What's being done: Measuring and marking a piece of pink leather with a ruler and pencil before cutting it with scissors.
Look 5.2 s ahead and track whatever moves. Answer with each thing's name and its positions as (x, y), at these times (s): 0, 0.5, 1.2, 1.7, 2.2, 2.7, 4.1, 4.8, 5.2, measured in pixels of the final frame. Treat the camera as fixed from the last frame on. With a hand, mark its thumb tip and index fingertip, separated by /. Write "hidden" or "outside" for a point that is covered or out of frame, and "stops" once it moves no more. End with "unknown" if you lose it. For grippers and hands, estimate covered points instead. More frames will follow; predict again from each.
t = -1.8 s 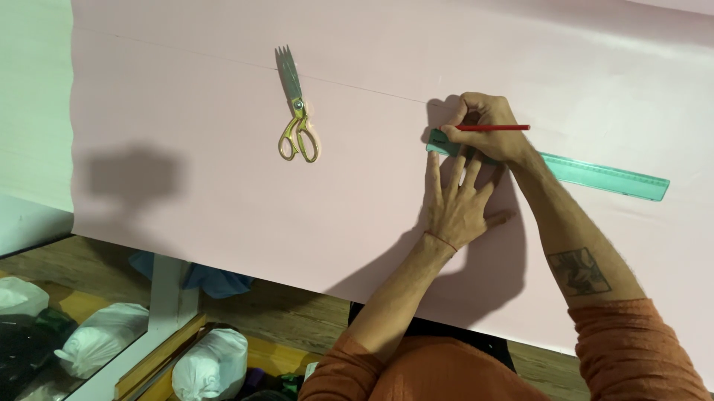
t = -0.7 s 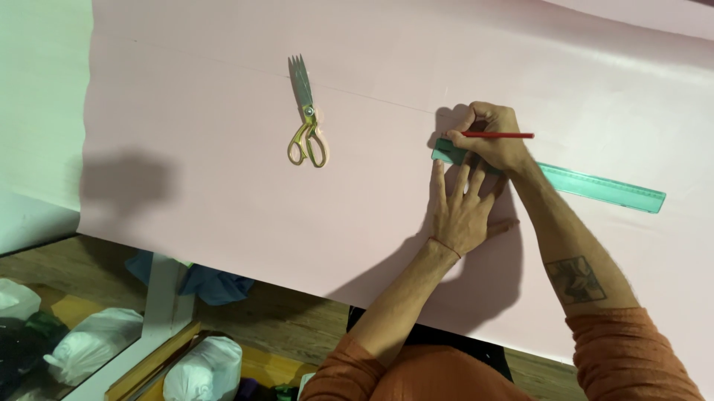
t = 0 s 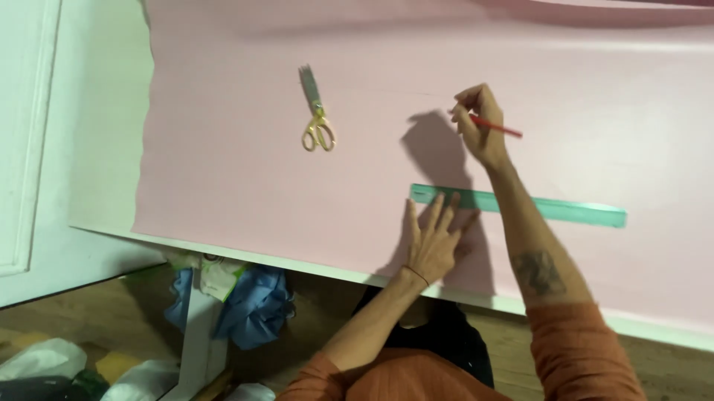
green plastic ruler: (519, 206) (491, 218) (489, 224) (489, 229) (493, 230) (492, 229) (505, 228) (500, 228) (499, 228)
red pencil: (486, 124) (638, 267) (584, 281) (591, 293) (594, 294) (601, 291) (449, 204) (468, 190) (479, 182)
left hand: (467, 242)/(456, 231) (447, 242)/(448, 218) (451, 249)/(445, 226) (455, 252)/(444, 229) (456, 253)/(446, 230) (459, 254)/(447, 230) (474, 270)/(456, 243) (477, 272)/(456, 231) (476, 273)/(456, 229)
right hand: (461, 104)/(461, 101) (648, 253)/(638, 242) (589, 259)/(585, 239) (595, 264)/(585, 251) (597, 265)/(589, 251) (581, 266)/(588, 249) (419, 201)/(430, 200) (434, 187)/(447, 188) (446, 174)/(459, 179)

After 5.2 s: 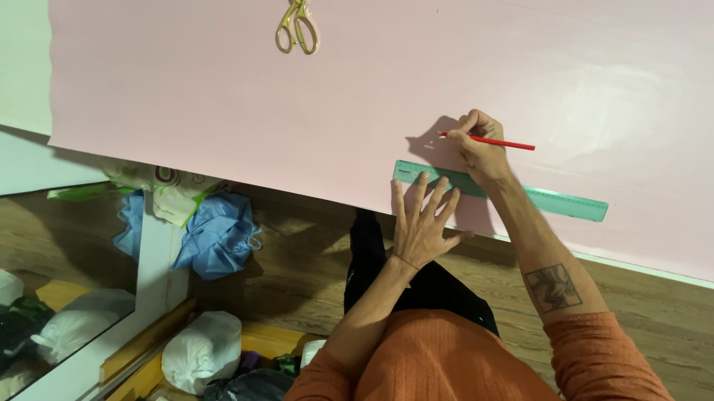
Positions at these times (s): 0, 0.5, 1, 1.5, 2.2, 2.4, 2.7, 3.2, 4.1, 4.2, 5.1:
green plastic ruler: (501, 192) (502, 193) (502, 193) (502, 192) (501, 190) (501, 189) (505, 188) (504, 189) (500, 187) (493, 190) (420, 125)
red pencil: (486, 140) (486, 142) (485, 141) (481, 145) (463, 160) (459, 161) (446, 161) (446, 161) (457, 135) (462, 128) (504, 153)
left hand: (473, 238)/(456, 192) (473, 239)/(457, 193) (474, 237)/(457, 193) (475, 237)/(456, 194) (476, 233)/(452, 197) (476, 234)/(449, 200) (480, 232)/(453, 200) (480, 232)/(452, 202) (474, 230)/(451, 195) (469, 227)/(445, 191) (416, 150)/(428, 73)
right hand: (451, 131)/(466, 137) (449, 134)/(464, 138) (448, 133)/(462, 137) (444, 138)/(459, 142) (430, 147)/(443, 150) (425, 151)/(437, 153) (412, 158)/(427, 157) (412, 157)/(428, 156) (422, 130)/(431, 133) (426, 121)/(440, 125) (486, 136)/(492, 148)

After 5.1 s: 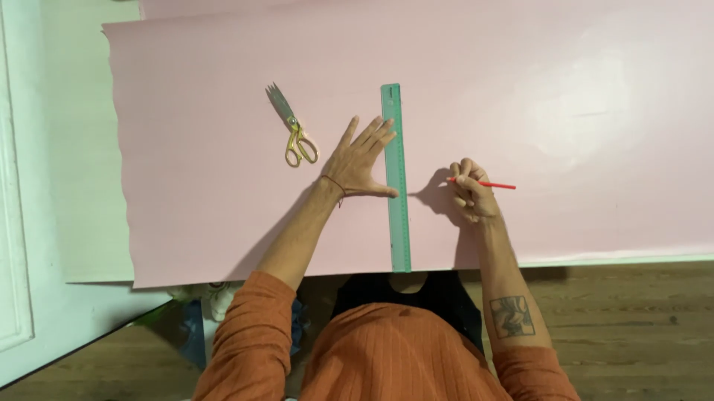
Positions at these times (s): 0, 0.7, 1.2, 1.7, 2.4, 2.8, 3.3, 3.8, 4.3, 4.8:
green plastic ruler: (396, 177) (397, 173) (397, 172) (396, 171) (399, 165) (398, 166) (392, 129) (399, 73) (402, 76) (404, 77)
red pencil: (481, 184) (481, 182) (456, 133) (423, 104) (464, 274) (491, 190) (480, 194) (486, 190) stops
left hand: (398, 200)/(391, 131) (399, 199)/(393, 129) (399, 196)/(393, 128) (397, 195)/(392, 129) (402, 193)/(396, 126) (401, 194)/(395, 126) (396, 153)/(387, 84) (405, 119)/(397, 49) stops
right hand: (459, 173)/(468, 182) (462, 173)/(469, 178) (442, 119)/(441, 119) (414, 93)/(413, 92) (442, 266)/(439, 264) (483, 175)/(480, 167) (475, 186)/(468, 162) (479, 181)/(472, 158) (476, 183)/(471, 160) (483, 179)/(474, 159)

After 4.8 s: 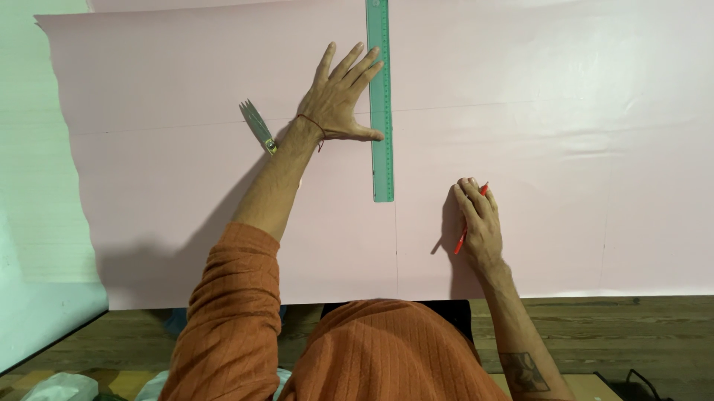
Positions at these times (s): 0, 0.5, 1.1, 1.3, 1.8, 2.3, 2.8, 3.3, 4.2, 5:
green plastic ruler: (380, 96) (382, 93) (379, 91) (378, 91) (380, 85) (388, 90) (364, 181) (345, 169) (368, 170) (354, 201)
red pencil: (471, 218) (480, 213) (412, 144) (411, 136) outside (480, 234) (466, 235) (440, 250) (462, 237) (451, 230)
left hand: (383, 146)/(378, 64) (385, 145)/(379, 61) (383, 147)/(378, 62) (381, 147)/(377, 63) (383, 142)/(376, 61) (395, 137)/(384, 58) (368, 218)/(365, 178) (344, 285)/(342, 247) (383, 276)/(383, 237) (394, 284)/(400, 251)
right hand: (464, 206)/(456, 185) (474, 195)/(471, 183) (400, 135)/(406, 131) (399, 126)/(405, 126) outside (472, 224)/(464, 204) (466, 229)/(455, 207) (433, 241)/(427, 222) (456, 226)/(453, 211) (445, 222)/(440, 204)

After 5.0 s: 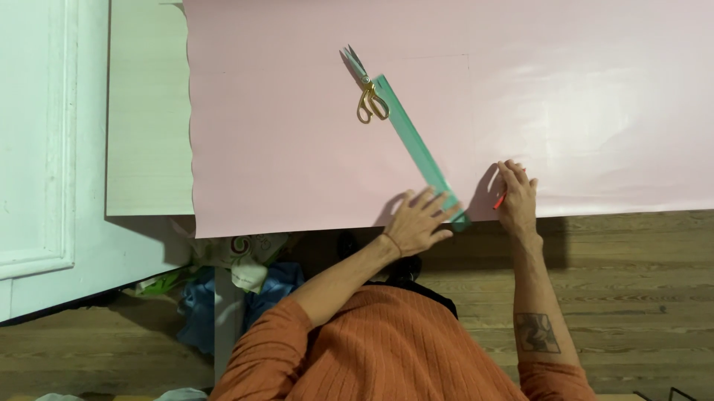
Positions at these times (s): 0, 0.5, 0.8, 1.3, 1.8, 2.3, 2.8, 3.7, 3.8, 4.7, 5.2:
green plastic ruler: (421, 153) (441, 152) (444, 165) (384, 184) (407, 149) (423, 136) (431, 121) (435, 115) (435, 115) (436, 114) (432, 101)
red pencil: (510, 188) (486, 204) (488, 210) (429, 203) (456, 150) (524, 155) (527, 159) (531, 156) (530, 157) (441, 104) (371, 86)
gold-handled scissors: (367, 86) (385, 79) (391, 87) (515, 95) (602, 143) stops
left hand: (453, 235)/(461, 203) (406, 120)/(392, 79) (400, 119)/(396, 85) (513, 135)/(516, 104) (467, 161)/(461, 139) (402, 181)/(390, 143) (392, 165)/(377, 128) (395, 162)/(379, 121) (395, 161)/(379, 121) (395, 162)/(375, 121) (391, 156)/(372, 122)
right hand: (505, 179)/(501, 163) (462, 205)/(477, 191) (466, 216)/(482, 201) (415, 205)/(421, 176) (436, 161)/(439, 139) (495, 151)/(516, 122) (505, 147)/(519, 125) (508, 145)/(527, 120) (508, 146)/(526, 120) (423, 98)/(423, 91) (345, 91)/(358, 87)

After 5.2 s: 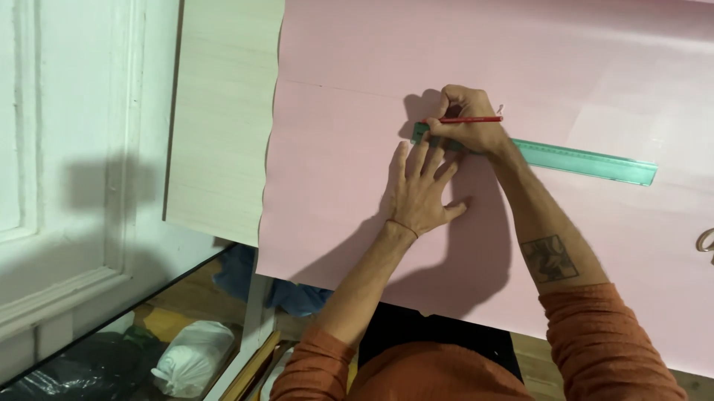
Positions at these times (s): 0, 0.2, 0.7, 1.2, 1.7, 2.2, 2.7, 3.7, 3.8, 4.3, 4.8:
green plastic ruler: (534, 154) (532, 153) (525, 154) (523, 153) (520, 153) (520, 153) (518, 152) (524, 150) (524, 150) (523, 151) (524, 157)
red pencil: (462, 120) (460, 119) (463, 117) (475, 105) (486, 101) (487, 100) (485, 101) (455, 117) (457, 116) (461, 114) (510, 134)
right hand: (429, 120)/(446, 119) (429, 118)/(445, 118) (429, 115)/(442, 117) (439, 102)/(454, 104) (448, 97)/(463, 99) (451, 96)/(465, 100) (448, 95)/(463, 99) (424, 115)/(438, 116) (426, 117)/(440, 116) (427, 115)/(440, 116) (475, 113)/(481, 112)

